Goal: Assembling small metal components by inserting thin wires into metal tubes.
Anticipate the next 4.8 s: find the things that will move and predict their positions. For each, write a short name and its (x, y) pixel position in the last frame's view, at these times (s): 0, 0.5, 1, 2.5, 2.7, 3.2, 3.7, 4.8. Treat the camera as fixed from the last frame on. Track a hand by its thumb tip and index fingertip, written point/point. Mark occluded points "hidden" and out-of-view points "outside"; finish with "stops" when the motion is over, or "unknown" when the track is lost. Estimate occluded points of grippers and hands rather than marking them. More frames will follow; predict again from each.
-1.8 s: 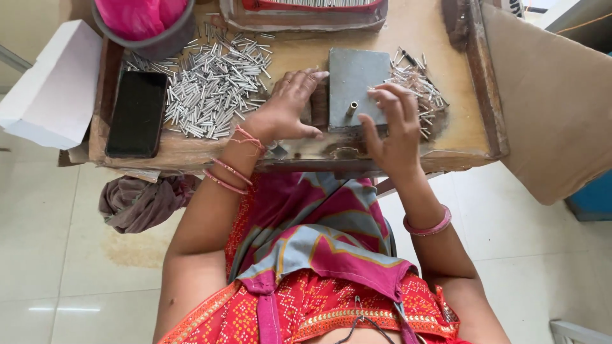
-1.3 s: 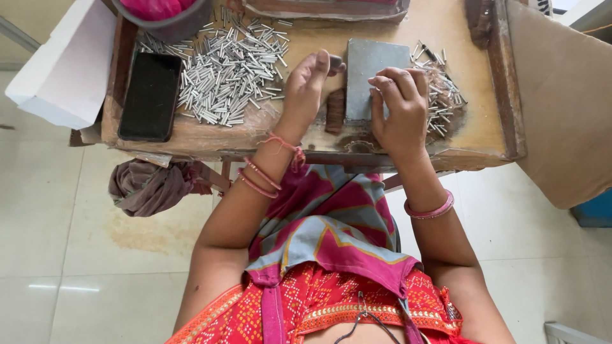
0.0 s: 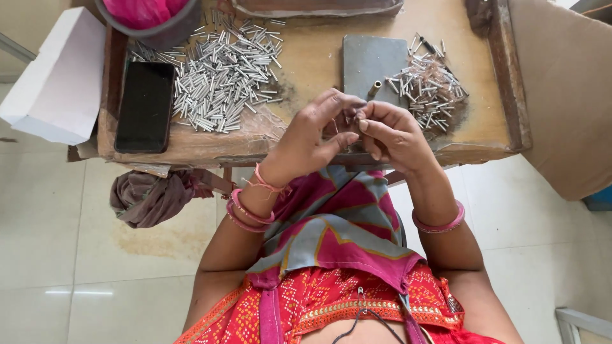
small silver metal tube: (352, 116) (365, 137) hidden hidden hidden hidden hidden hidden
small silver metal tube: hidden hidden hidden (376, 157) (378, 160) (379, 157) (385, 163) (391, 167)
left hand: (350, 133)/(355, 105) (359, 142)/(357, 144) (267, 108)/(273, 100) (371, 160)/(363, 154) (375, 164)/(364, 159) (375, 163)/(368, 160) (377, 164)/(373, 162) (391, 168)/(377, 165)
right hand: (367, 118)/(363, 119) (367, 150)/(372, 138) (364, 147)/(364, 143) (397, 161)/(397, 157) (396, 161)/(396, 158) (389, 161)/(390, 154) (393, 165)/(396, 154) (395, 168)/(401, 163)

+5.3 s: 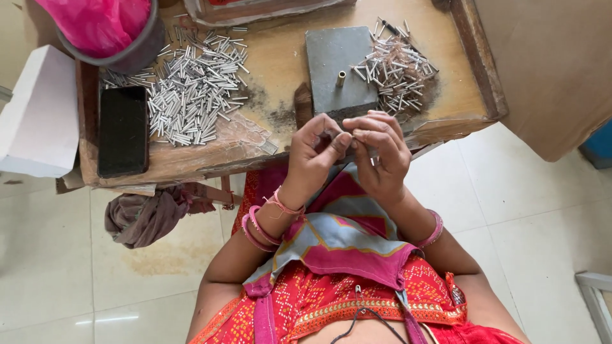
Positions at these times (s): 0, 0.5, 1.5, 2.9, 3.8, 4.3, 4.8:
small silver metal tube: (350, 136) hidden hidden (326, 139) hidden hidden hidden
left hand: (344, 133)/(337, 139) (305, 96)/(299, 83) (293, 113)/(294, 98) (320, 139)/(317, 142) (306, 128)/(312, 120) (337, 146)/(339, 134) (339, 149)/(341, 144)
right hand: (353, 135)/(357, 130) (339, 118)/(340, 117) (310, 109)/(308, 100) (332, 141)/(331, 134) (336, 133)/(339, 132) (355, 136)/(350, 138) (362, 146)/(362, 142)

